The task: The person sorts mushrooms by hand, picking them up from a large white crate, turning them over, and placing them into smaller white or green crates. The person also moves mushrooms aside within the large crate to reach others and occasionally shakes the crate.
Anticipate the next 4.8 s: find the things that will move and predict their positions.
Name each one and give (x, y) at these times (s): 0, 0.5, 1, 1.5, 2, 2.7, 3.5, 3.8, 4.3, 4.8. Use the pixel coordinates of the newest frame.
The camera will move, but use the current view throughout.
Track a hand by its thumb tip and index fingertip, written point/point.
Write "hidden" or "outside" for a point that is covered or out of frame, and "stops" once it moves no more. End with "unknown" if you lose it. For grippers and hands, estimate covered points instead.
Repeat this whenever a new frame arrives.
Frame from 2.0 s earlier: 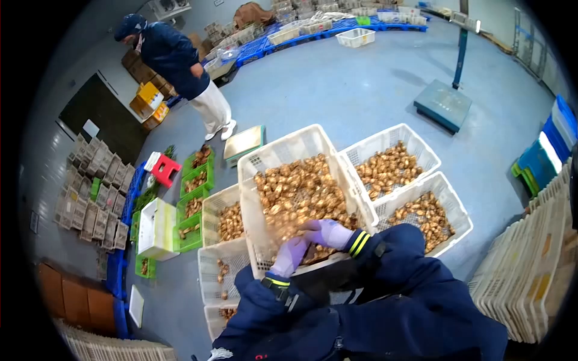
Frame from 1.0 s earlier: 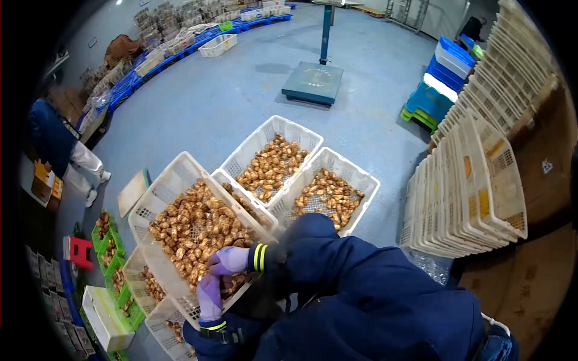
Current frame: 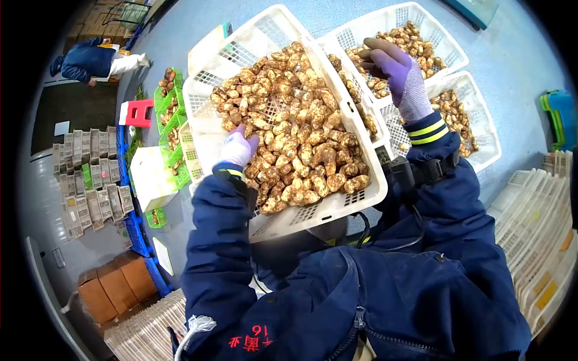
long pale mushroom: hidden hidden hidden hidden hidden hidden (248, 87) (279, 87) (310, 101) (311, 98)
small pale mushroom: hidden hidden hidden hidden hidden hidden hidden (267, 127) (297, 146) (299, 152)
left hand: (256, 137)/(241, 125) (260, 118)/(260, 108) (254, 129)/(255, 115) (230, 92)/(230, 89) (271, 94)/(265, 85) (239, 95)/(236, 89) (251, 94)/(254, 93) (261, 97)/(286, 103) (279, 97)/(317, 119) (267, 104)/(319, 120)
right hand: (374, 51)/(364, 41) (368, 55)/(360, 48) (364, 56)/(356, 50) (359, 55)/(352, 51) (353, 57)/(345, 54) (351, 59)/(344, 55) (351, 58)/(342, 52) (340, 71)/(327, 43) (318, 105)/(304, 74) (318, 103)/(298, 79)

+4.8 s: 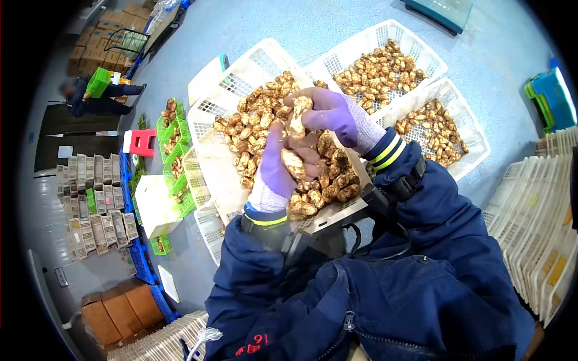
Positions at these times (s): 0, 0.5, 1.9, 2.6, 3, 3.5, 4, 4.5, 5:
long pale mushroom: (299, 116) (336, 48) hidden hidden hidden hidden hidden hidden hidden
small pale mushroom: (293, 163) (272, 149) hidden hidden hidden hidden hidden hidden hidden
thick brown mushroom: hidden hidden hidden (266, 134) (305, 117) (362, 51) hidden hidden hidden
small mottled mushroom: hidden hidden hidden hidden hidden hidden (291, 127) (315, 95) hidden
left hand: (264, 125)/(308, 136) (252, 145)/(270, 133) (307, 157)/(312, 139) (248, 134)/(283, 141) (283, 120)/(309, 143) (326, 142)/(322, 134) (272, 125)/(293, 119) (296, 178)/(283, 152) (279, 175)/(275, 151)
right hand: (304, 119)/(287, 102) (346, 57)/(324, 63) (346, 65)/(334, 62) (312, 103)/(300, 88) (303, 122)/(295, 104) (376, 50)/(358, 56) (294, 137)/(287, 118) (323, 101)/(317, 92) (310, 101)/(305, 84)

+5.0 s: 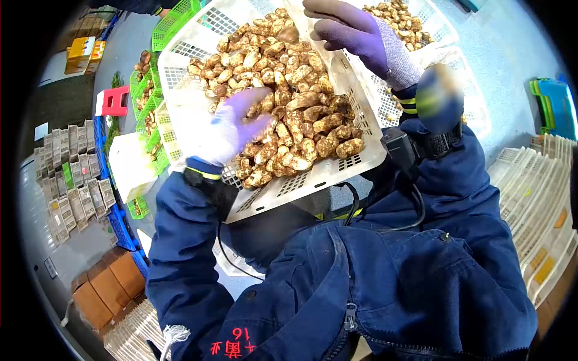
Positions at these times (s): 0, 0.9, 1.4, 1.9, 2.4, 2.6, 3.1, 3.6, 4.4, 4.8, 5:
left hand: (265, 123)/(262, 94) (296, 125)/(300, 106) (293, 96)/(297, 75) (310, 120)/(310, 111) (264, 82)/(260, 71) (259, 77)/(254, 69) (259, 70)/(254, 57) (311, 66)/(305, 48) (288, 46)/(283, 33) (279, 54)/(281, 41) (297, 74)/(294, 57)
right hand: (321, 27)/(313, 10) (343, 20)/(337, 14) (340, 24)/(332, 14) (340, 24)/(332, 16) (342, 24)/(335, 16) (341, 25)/(334, 18) (344, 25)/(338, 17) (348, 25)/(341, 17) stops

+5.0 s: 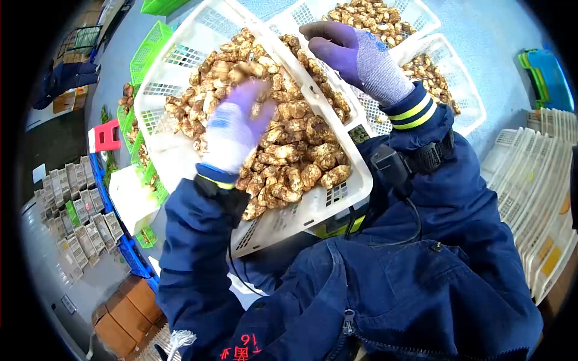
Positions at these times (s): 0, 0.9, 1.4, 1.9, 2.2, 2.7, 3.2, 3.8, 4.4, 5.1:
long pale mushroom: hidden hidden hidden hidden hidden hidden hidden (257, 129) (262, 72) hidden
stubby mottled mushroom: hidden hidden hidden hidden hidden hidden hidden (244, 164) (265, 119) (291, 41)
left hand: (268, 108)/(262, 89) (265, 131)/(273, 102) (317, 143)/(308, 116) (253, 108)/(243, 83) (286, 151)/(310, 123) (291, 145)/(279, 134) (310, 156)/(295, 143) (236, 128)/(264, 104) (241, 87)/(262, 70) (217, 72)/(252, 51)
right hand: (314, 45)/(307, 35) (315, 41)/(310, 35) (314, 45)/(307, 39) (314, 47)/(308, 41) (312, 48)/(309, 40) (314, 48)/(308, 36) (314, 49)/(309, 41) (297, 56)/(288, 42) (285, 91)/(256, 50) (281, 60)/(280, 29)

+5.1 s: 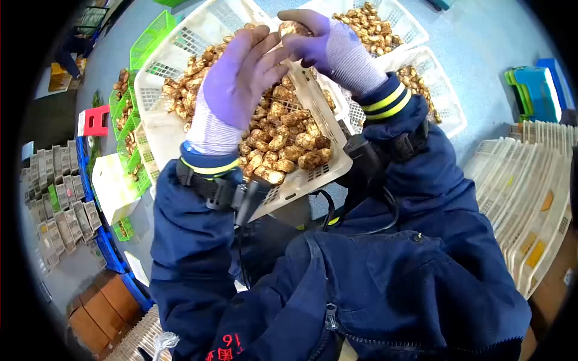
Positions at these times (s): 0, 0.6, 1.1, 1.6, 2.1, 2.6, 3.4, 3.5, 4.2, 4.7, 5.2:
left hand: (233, 40)/(260, 34) (302, 147)/(309, 139) (294, 148)/(307, 132) (244, 100)/(271, 94) (284, 151)/(293, 132) (269, 179)/(275, 153) (254, 38)/(265, 23) (280, 91)/(276, 83) (310, 128)/(305, 116) (320, 147)/(307, 140) (248, 149)/(255, 136)
right hand: (284, 42)/(285, 20) (339, 5)/outside (330, 10)/(333, 2) (330, 11)/(334, 1) (331, 13)/(333, 5) (327, 13)/(329, 4) (348, 11)/(348, 5) (352, 11)/(351, 2) (339, 11)/(339, 5) (337, 14)/(340, 6) (327, 15)/(328, 8)

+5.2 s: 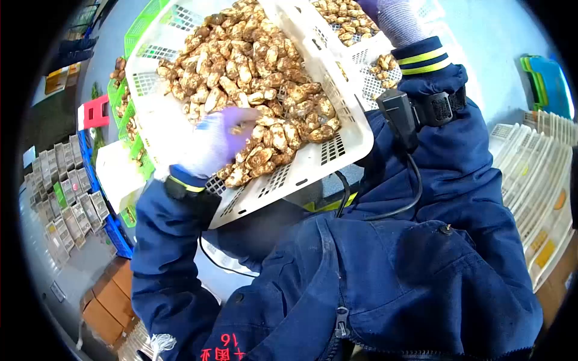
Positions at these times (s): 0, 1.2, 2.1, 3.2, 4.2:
handful of brown mushrooms: hidden hidden (149, 183) (194, 280) hidden
left hand: (252, 129)/(260, 114) (308, 109)/(307, 97) (146, 193)/(145, 157) (179, 282)/(184, 268) (202, 185)/(207, 168)
right hand: outside outside (319, 17)/outside (296, 111)/(275, 84) outside

